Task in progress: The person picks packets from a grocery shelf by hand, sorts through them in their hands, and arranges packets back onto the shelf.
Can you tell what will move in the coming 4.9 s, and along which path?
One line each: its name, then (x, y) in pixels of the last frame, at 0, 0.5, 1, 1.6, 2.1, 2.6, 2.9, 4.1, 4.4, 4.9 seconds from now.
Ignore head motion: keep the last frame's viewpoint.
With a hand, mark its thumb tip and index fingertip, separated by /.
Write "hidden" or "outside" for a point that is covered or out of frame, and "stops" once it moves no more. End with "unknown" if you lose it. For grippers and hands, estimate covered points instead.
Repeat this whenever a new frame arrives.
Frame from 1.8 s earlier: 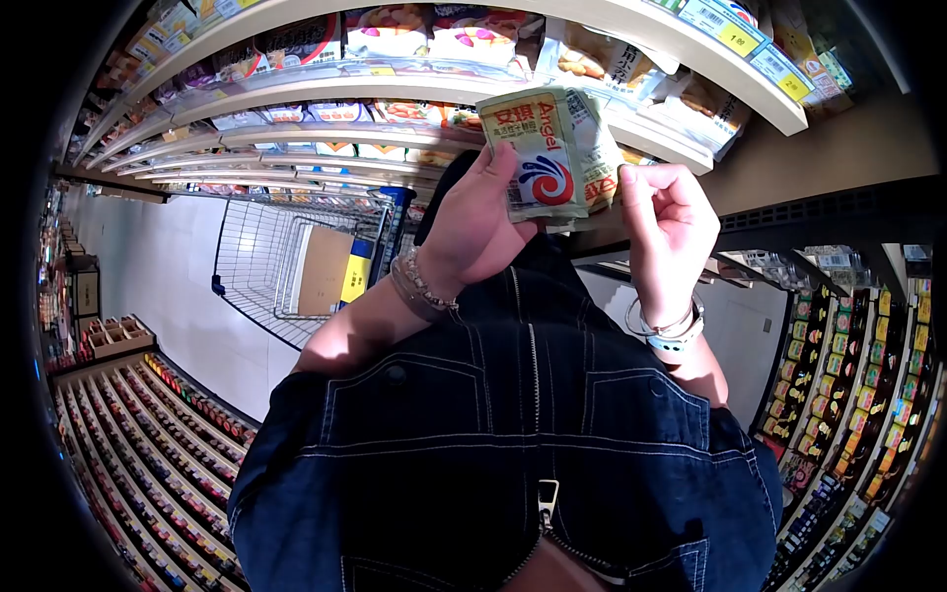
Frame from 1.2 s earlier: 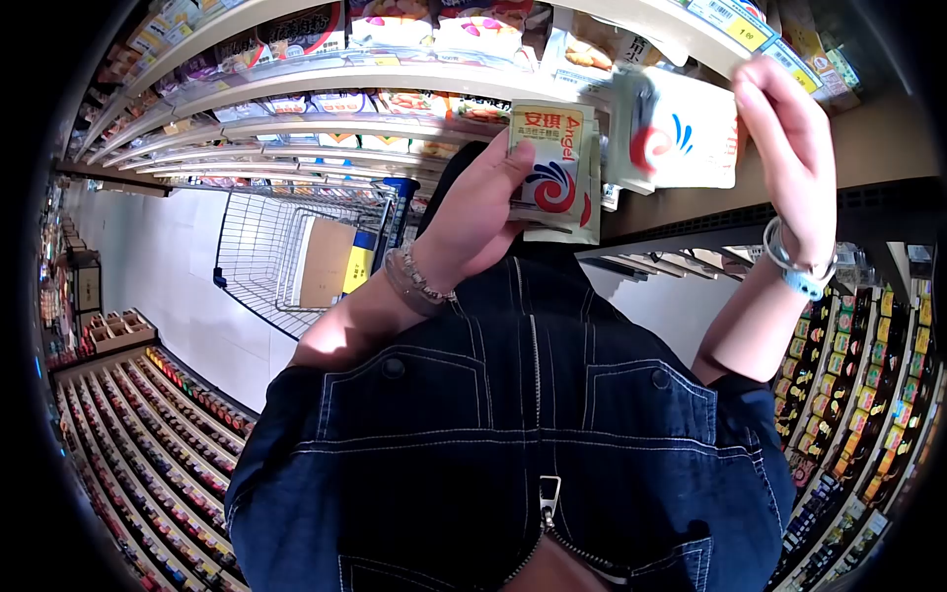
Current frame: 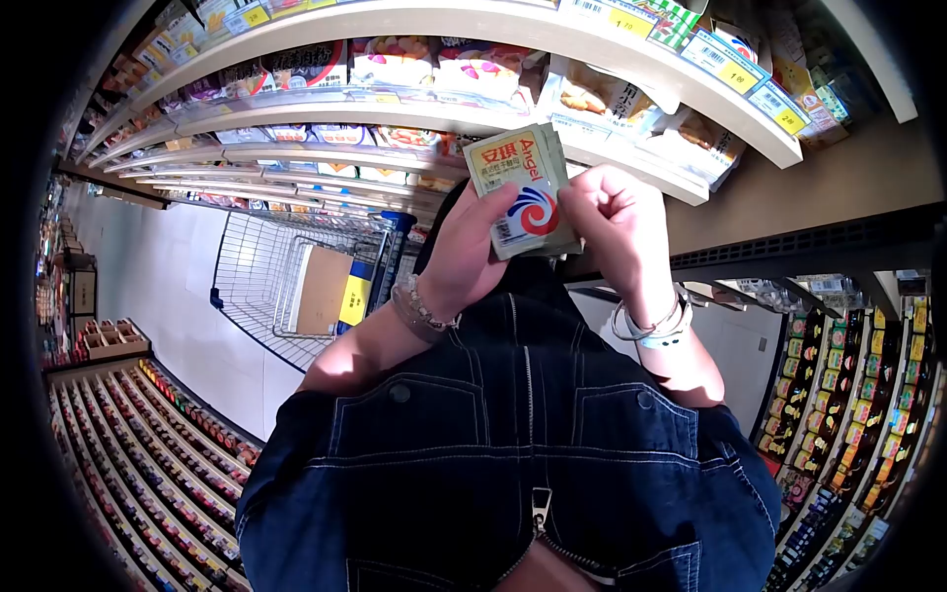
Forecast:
stack of pale green Angel yeast packets: (519, 191) (512, 196) (501, 203) (483, 195) (484, 199) (555, 237) (576, 244) (574, 227) (577, 233) (563, 228)
left hand: (509, 185)/(526, 161) (498, 187)/(519, 158) (483, 197)/(501, 164) (469, 195)/(485, 154) (466, 205)/(477, 162) (517, 191)/(541, 211) (561, 245)/(580, 240) (553, 256)/(555, 241) (550, 251)/(553, 247) (535, 236)/(532, 236)
right hand: (567, 196)/(566, 208) (557, 187)/(555, 202) outside outside (729, 4)/outside (608, 206)/(578, 185) (597, 173)/(564, 118) (621, 170)/(622, 124) (627, 181)/(626, 123) (709, 193)/(710, 114)

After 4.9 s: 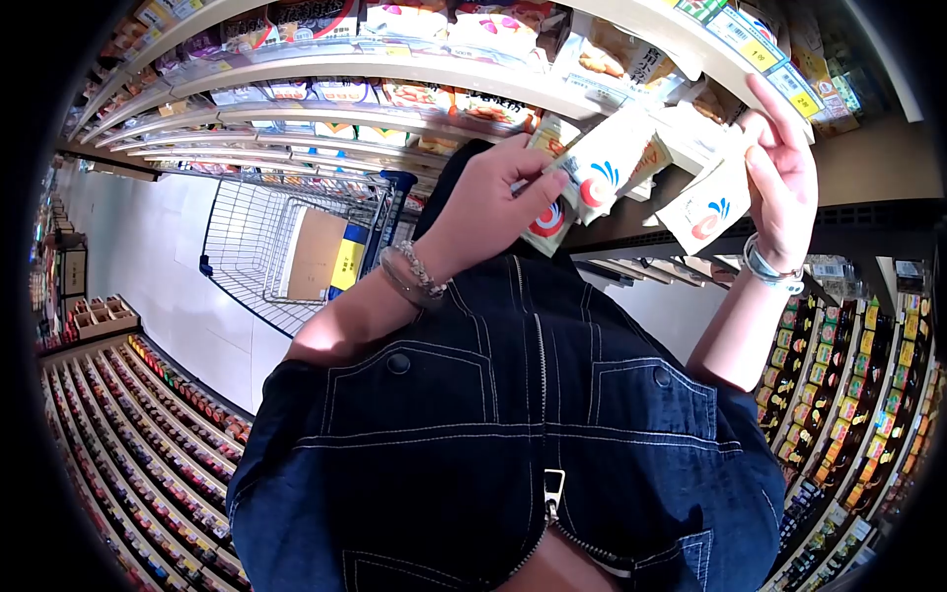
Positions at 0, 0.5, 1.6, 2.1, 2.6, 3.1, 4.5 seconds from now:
stack of pale green Angel yeast packets: (589, 175) (590, 189) (560, 225) (562, 267) (598, 210) (681, 201) (726, 177)
left hand: (561, 180)/(555, 183) (550, 181)/(558, 192) (567, 240)/(546, 181) (563, 296)/(552, 203) (583, 250)/(590, 146) outside outside
right hand: (740, 148)/(740, 77) (643, 146)/(641, 91) (583, 217)/(599, 169) (577, 251)/(599, 188) (570, 245)/(578, 199) (666, 223)/(675, 187) (712, 195)/(715, 164)

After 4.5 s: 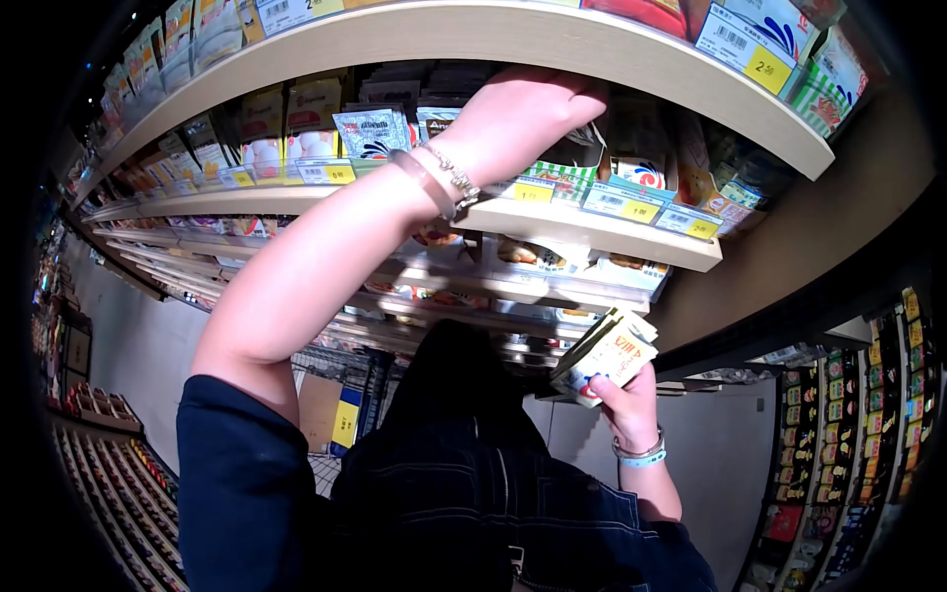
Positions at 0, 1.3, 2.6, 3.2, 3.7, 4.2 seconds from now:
stack of pale green Angel yeast packets: (607, 355) (650, 396) (598, 378) (594, 378) (589, 377) (576, 381)
small bunch of pale green Angel yeast packets: (574, 136) (552, 296) hidden hidden hidden hidden
left hand: (556, 118)/(590, 103) (523, 307)/(556, 242) (531, 313)/(553, 277) (552, 141)/(578, 145) (575, 92)/(588, 89) (580, 59)/(595, 54)
right hand: (591, 377)/(598, 344) (622, 426)/(635, 344) (611, 414)/(590, 363) (593, 424)/(590, 359) (590, 420)/(590, 358) (579, 419)/(575, 362)

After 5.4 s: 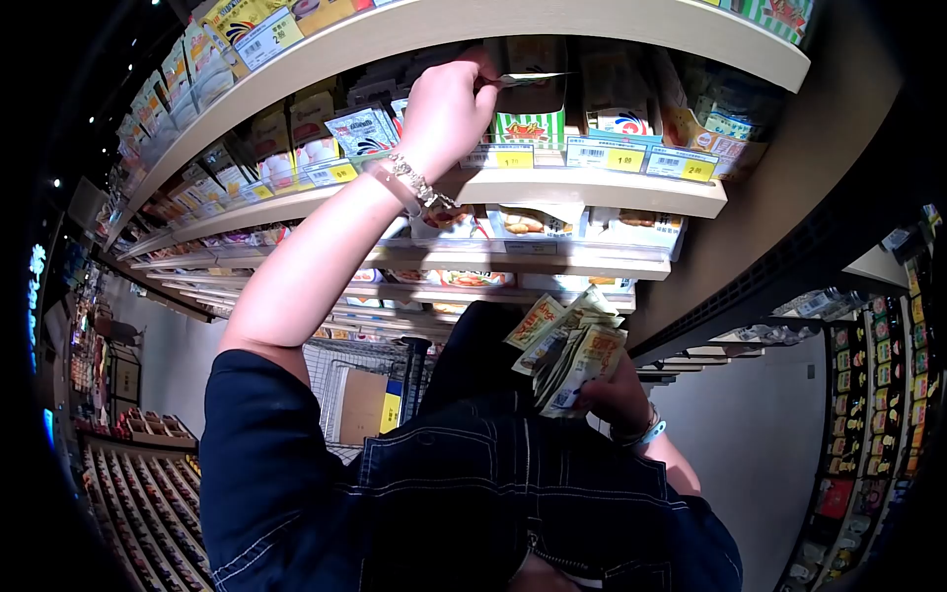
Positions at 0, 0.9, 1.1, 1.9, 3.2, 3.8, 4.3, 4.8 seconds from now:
stack of pale green Angel yeast packets: (574, 351) (573, 377) (573, 377) (594, 377) (445, 482) (520, 154) (530, 63) hidden
small bunch of pale green Angel yeast packets: hidden hidden hidden hidden (397, 336) (377, 339) (389, 358) (395, 365)
left hand: (487, 93)/(491, 76) (542, 33)/(529, 19) (546, 30)/(533, 17) (567, 279)/(562, 238) (400, 350)/(422, 326) (381, 352)/(400, 327) (392, 368)/(413, 343) (399, 377)/(420, 352)
right hand: (579, 388)/(568, 346) (576, 411)/(569, 364) (578, 416)/(569, 359) (612, 411)/(592, 342) (511, 496)/(456, 459) (534, 193)/(534, 147) (520, 75)/(530, 53) (523, 106)/(528, 85)

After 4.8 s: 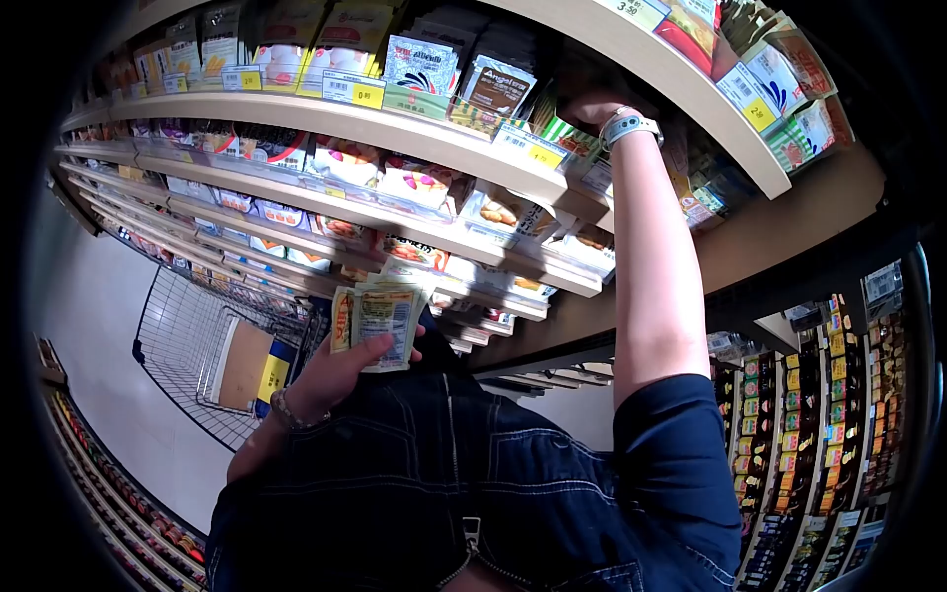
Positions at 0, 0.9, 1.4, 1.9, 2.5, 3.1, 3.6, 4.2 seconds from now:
small bunch of pale green Angel yeast packets: (379, 321) (380, 320) (389, 281) (432, 285) (443, 303) (431, 336) (416, 308) (463, 335)
left hand: (388, 335)/(406, 312) (390, 337)/(404, 310) (402, 297)/(419, 270) (439, 319)/(446, 284) (440, 326)/(439, 304) (411, 298)/(448, 304) (419, 317)/(441, 292) (465, 342)/(484, 328)
right hand: (552, 114)/(558, 97) (570, 77)/(584, 49) (575, 97)/(602, 63) (454, 298)/(456, 256) (506, 294)/(501, 261) (488, 388)/(485, 376) (505, 392)/(510, 380) (585, 290)/(556, 291)

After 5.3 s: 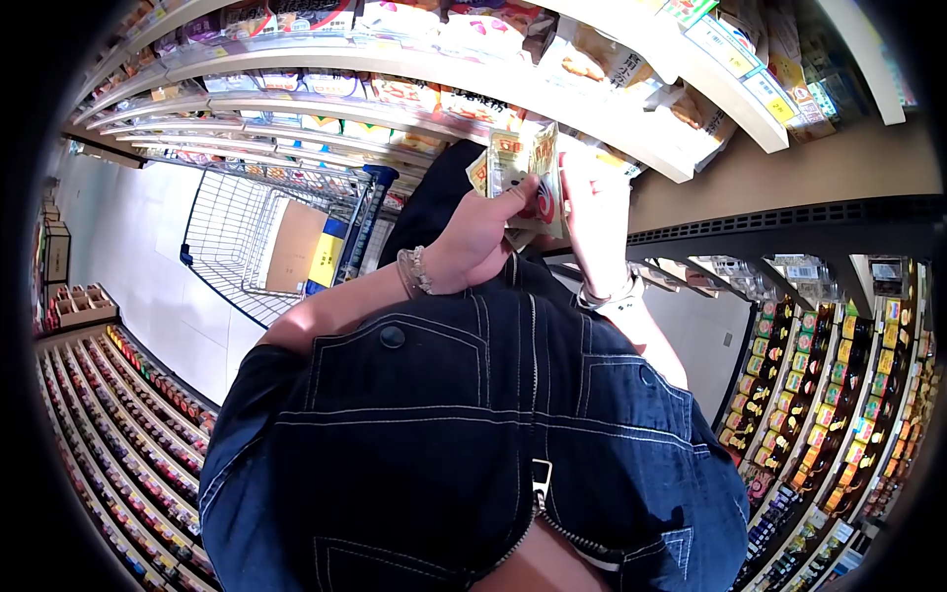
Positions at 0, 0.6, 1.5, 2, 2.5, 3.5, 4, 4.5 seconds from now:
small bunch of pale green Angel yeast packets: (524, 181) (536, 181) (529, 254) (590, 102) outside outside hidden hidden
left hand: (526, 182)/(546, 178) (529, 190)/(550, 178) (540, 302)/(569, 283) (592, 147)/(615, 37) outside (675, 6)/outside (674, 4)/outside (670, 6)/outside
right hand: (565, 166)/(554, 169) (547, 191)/(541, 174) (542, 244)/(505, 199) (592, 167)/(596, 96) outside outside outside outside

